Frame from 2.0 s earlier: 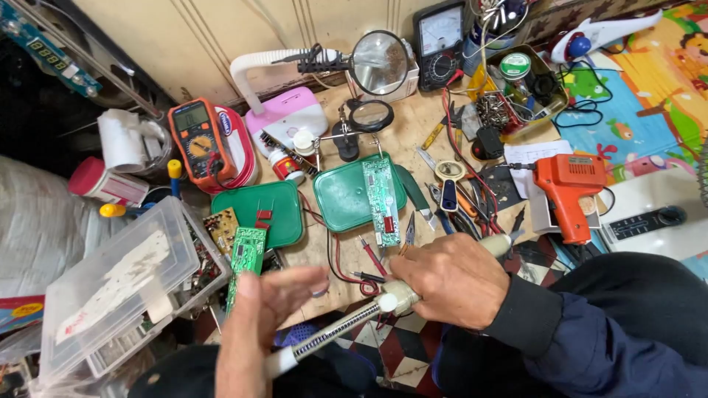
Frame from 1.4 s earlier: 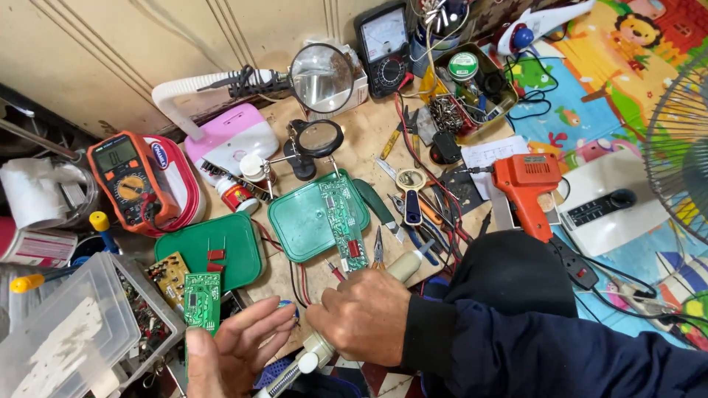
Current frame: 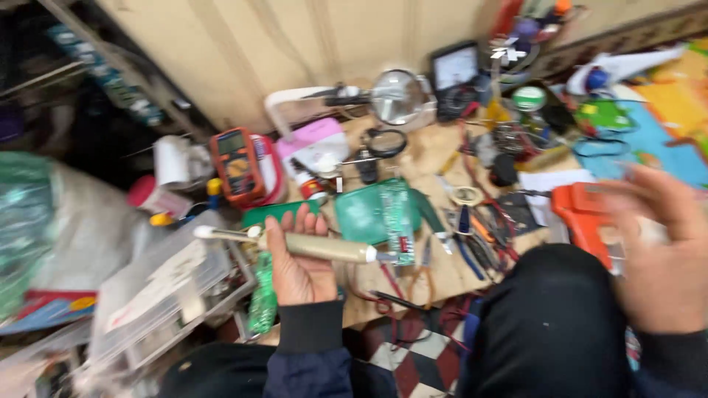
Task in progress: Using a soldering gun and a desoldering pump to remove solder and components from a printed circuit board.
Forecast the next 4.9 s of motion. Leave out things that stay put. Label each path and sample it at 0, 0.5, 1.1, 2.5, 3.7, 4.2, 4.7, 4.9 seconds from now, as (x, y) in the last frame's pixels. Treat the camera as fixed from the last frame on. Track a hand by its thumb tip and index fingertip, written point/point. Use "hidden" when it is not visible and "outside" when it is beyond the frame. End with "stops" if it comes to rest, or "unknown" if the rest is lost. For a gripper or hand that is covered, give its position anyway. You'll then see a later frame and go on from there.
beige desoldering pump: (290, 243) (281, 231) (272, 215) (289, 256) (306, 259) stops
orange soldering gun: (582, 212) (592, 205) hidden (496, 267) (481, 264) stops
left hand: (268, 224)/(285, 214) (252, 212)/(276, 204) (284, 192)/(277, 188) (281, 233)/(287, 233) (306, 233)/(305, 238) stops
right hand: (603, 209)/(604, 186) (584, 217)/(587, 233) (637, 191)/(622, 185) (462, 286)/(465, 275) (451, 283)/(458, 276) (447, 281)/(456, 260) (450, 282)/(453, 282) (448, 282)/(459, 259)

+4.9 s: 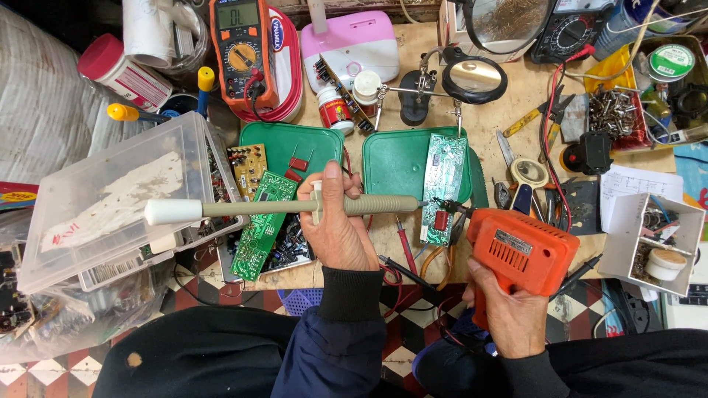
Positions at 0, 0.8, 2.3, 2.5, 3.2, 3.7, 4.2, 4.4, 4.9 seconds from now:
right hand: (476, 268)/(496, 244) (474, 266)/(501, 232) (482, 263)/(487, 255) (480, 264)/(483, 260) (477, 264)/(481, 257) (475, 264)/(485, 247) (474, 263)/(478, 252) (470, 262)/(470, 261) (472, 261)/(478, 249)

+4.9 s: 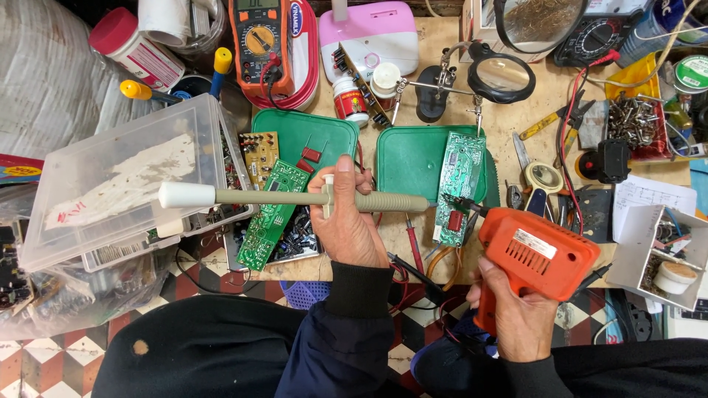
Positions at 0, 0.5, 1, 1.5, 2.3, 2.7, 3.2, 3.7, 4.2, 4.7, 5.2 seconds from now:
orange soldering gun: (532, 255) (552, 261) (570, 256) (550, 256) (529, 258) (527, 258) (525, 259) (523, 257) (525, 258) stops
left hand: (343, 167)/(339, 171) (342, 167)/(339, 172) (346, 164)/(343, 169) (344, 165)/(339, 172) (347, 161)/(340, 166) (352, 161)/(345, 169) (358, 164)/(349, 169) stops
right hand: (488, 264)/(494, 252) (502, 264)/(548, 237) (517, 259)/(532, 244) (503, 262)/(535, 232) (488, 264)/(488, 262) (487, 266)/(488, 262) (484, 266)/(485, 263) (483, 264)/(483, 267) (485, 265)/(485, 265) (489, 269)/(509, 243) (486, 267)/(500, 247)

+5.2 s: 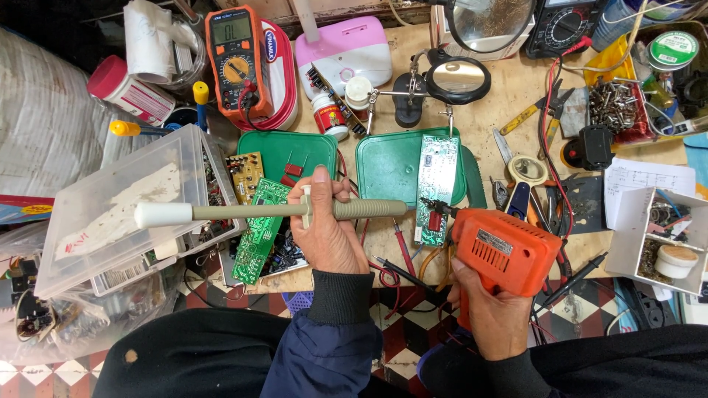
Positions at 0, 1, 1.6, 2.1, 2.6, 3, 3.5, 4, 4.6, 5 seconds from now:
beige desoldering pump: (309, 210) (311, 210) (312, 211) (315, 212) (285, 210) (293, 206) (296, 205) stops
left hand: (318, 176)/(315, 182) (321, 178)/(317, 184) (322, 179)/(319, 184) (325, 180)/(321, 186) (293, 174)/(291, 181) (294, 171)/(296, 178) stops
right hand: (459, 264)/(473, 243) (458, 263)/(468, 246) (459, 263)/(465, 258) stops

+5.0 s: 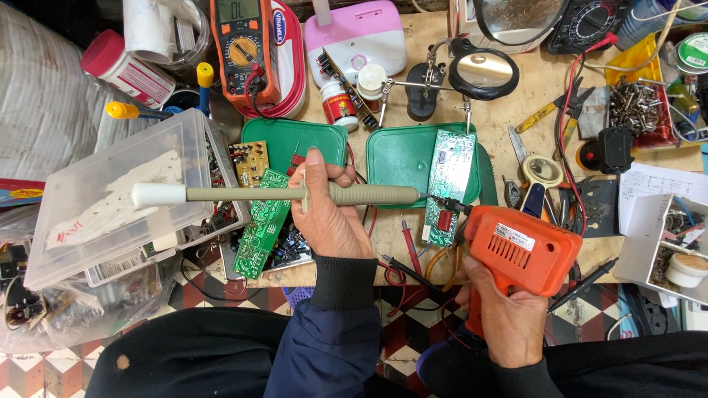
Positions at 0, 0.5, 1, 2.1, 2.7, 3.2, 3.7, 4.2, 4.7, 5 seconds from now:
beige desoldering pump: (309, 195) (309, 188) (309, 189) (378, 204) (365, 199) (327, 192) (311, 203) (320, 197) (314, 204) (409, 294)
orange soldering gun: (517, 253) (517, 252) (517, 253) (574, 264) (554, 261) (548, 252) (532, 262) (536, 265) (549, 278) (699, 280)
left hand: (309, 159)/(312, 165) (309, 153)/(315, 158) (308, 153)/(315, 165) (393, 181)/(393, 177) (382, 179)/(365, 168) (300, 147)/(305, 139) (275, 153)/(300, 147) (284, 153)/(298, 155) (305, 165)/(301, 154) (418, 280)/(443, 235)
right hand: (474, 264)/(479, 257) (472, 263)/(476, 260) (472, 264)/(479, 258) (517, 264)/(523, 257) (500, 266)/(495, 265) (501, 260)/(503, 250) (490, 274)/(487, 270) (495, 277)/(494, 273) (504, 285)/(505, 279) (618, 288)/(661, 247)

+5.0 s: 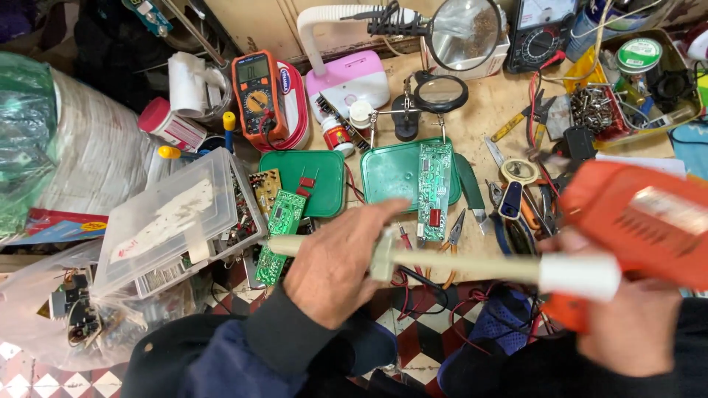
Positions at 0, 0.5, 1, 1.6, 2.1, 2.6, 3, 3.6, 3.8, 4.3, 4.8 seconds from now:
beige desoldering pump: (382, 258) (401, 296) (406, 295) (419, 278) (401, 272) (283, 199) (309, 209) (312, 213) stops
orange soldering gun: (635, 224) (610, 204) (595, 212) (529, 199) (608, 194) (547, 252) (521, 251) (517, 245) stops
left hand: (392, 250)/(399, 204) (403, 281)/(411, 268) (425, 302)/(428, 250) (446, 276)/(452, 258) (414, 272)/(412, 254) (289, 168)/(286, 162) (282, 189)/(298, 178) (277, 195)/(300, 194) (279, 193)/(299, 199) (280, 195)/(301, 201) (285, 197)/(304, 206)
right hand: (571, 243)/(602, 204) (538, 225)/(537, 206) (529, 227)/(534, 208) (480, 221)/(478, 208) (549, 211)/(540, 191) (507, 266)/(513, 249) (486, 265)/(485, 264) (481, 258)/(485, 253) (481, 258)/(485, 252) (479, 258)/(488, 243) (480, 255)/(489, 242)

